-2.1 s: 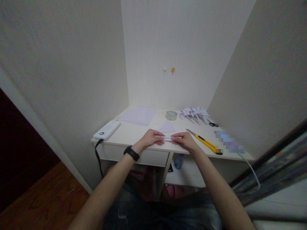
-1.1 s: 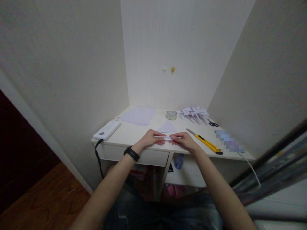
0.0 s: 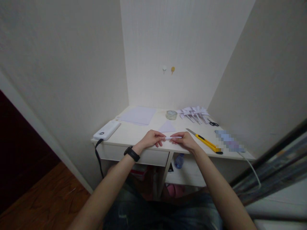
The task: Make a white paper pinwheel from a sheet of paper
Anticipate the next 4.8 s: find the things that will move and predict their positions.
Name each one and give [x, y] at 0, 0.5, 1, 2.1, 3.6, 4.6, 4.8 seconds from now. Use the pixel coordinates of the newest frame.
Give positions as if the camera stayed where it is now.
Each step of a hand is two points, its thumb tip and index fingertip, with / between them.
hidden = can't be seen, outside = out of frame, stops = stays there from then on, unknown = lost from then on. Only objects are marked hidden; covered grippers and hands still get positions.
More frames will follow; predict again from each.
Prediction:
rolled white paper stick: [168, 138] [168, 137] [167, 137] [167, 136] [170, 137] [164, 127] [163, 125]
left hand: [168, 139]/[166, 139] [164, 138]/[166, 137] [164, 138]/[164, 137] [161, 136]/[162, 134] [168, 138]/[167, 137] [171, 130]/[171, 131] [172, 127]/[170, 127]
right hand: [171, 139]/[170, 137] [172, 138]/[170, 137] [172, 138]/[170, 136] [172, 136]/[172, 135] [174, 135]/[175, 134] [174, 129]/[175, 128] [173, 126]/[174, 125]

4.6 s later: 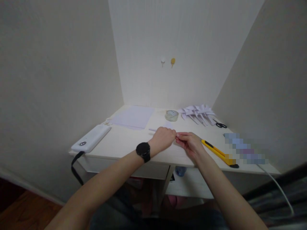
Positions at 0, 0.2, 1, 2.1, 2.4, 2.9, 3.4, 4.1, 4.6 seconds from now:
rolled white paper stick: [163, 132] [162, 130] [163, 111] [165, 110] [166, 109] [166, 109] [167, 109] [165, 109] [160, 107]
yellow utility knife: [214, 149] [214, 149] [206, 143] [185, 118] [181, 117] [182, 116] [181, 113] stops
roll of clear tape: [172, 115] [172, 115] [172, 115] [170, 114] [169, 114] [167, 114] [165, 113] stops
left hand: [172, 136]/[171, 136] [173, 132]/[171, 131] [162, 117]/[161, 115] [167, 113]/[167, 112] [167, 113]/[167, 113] [166, 112]/[166, 113] [166, 112]/[166, 113] [166, 112]/[165, 112] [163, 109]/[162, 111]
right hand: [176, 136]/[177, 134] [174, 131]/[176, 130] [205, 145]/[208, 138] [185, 122]/[188, 121] [182, 120]/[185, 118] [179, 117]/[182, 114] [177, 115]/[180, 113] [174, 114]/[175, 116] [175, 116]/[177, 117]

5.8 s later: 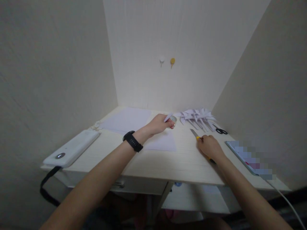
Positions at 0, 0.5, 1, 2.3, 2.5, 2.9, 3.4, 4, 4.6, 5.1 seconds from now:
rolled white paper stick: [167, 118] [174, 126] [174, 125] [186, 137] [186, 138] [184, 138] [182, 140] stops
yellow utility knife: [203, 144] [192, 134] stops
left hand: [174, 124]/[173, 128] [180, 130]/[178, 135] [183, 133]/[184, 135] [182, 136]/[183, 137] [182, 137]/[183, 137] [181, 138]/[181, 139] [181, 139]/[180, 142] [180, 138]/[180, 136] stops
right hand: [200, 138]/[201, 141] [178, 130]/[180, 132] [185, 130]/[186, 132] [192, 135]/[202, 127] [192, 136]/[202, 128] [187, 137]/[189, 137] [184, 136]/[184, 138] [182, 140]/[184, 138] [184, 141]/[187, 141] [184, 141]/[182, 141]

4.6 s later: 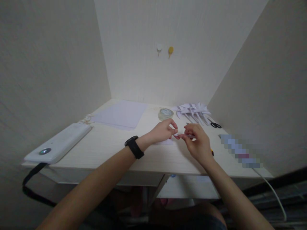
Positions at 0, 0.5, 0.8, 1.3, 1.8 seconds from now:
rolled white paper stick: [178, 135] [178, 134] [180, 135] [183, 138] [184, 138]
left hand: [178, 131]/[177, 129] [177, 131]/[177, 129] [177, 133]/[178, 131] [180, 137]/[180, 139] [177, 137]/[180, 139]
right hand: [181, 134]/[184, 134] [180, 134]/[178, 135] [181, 136]/[178, 137] [181, 142]/[186, 147] [181, 142]/[181, 142]

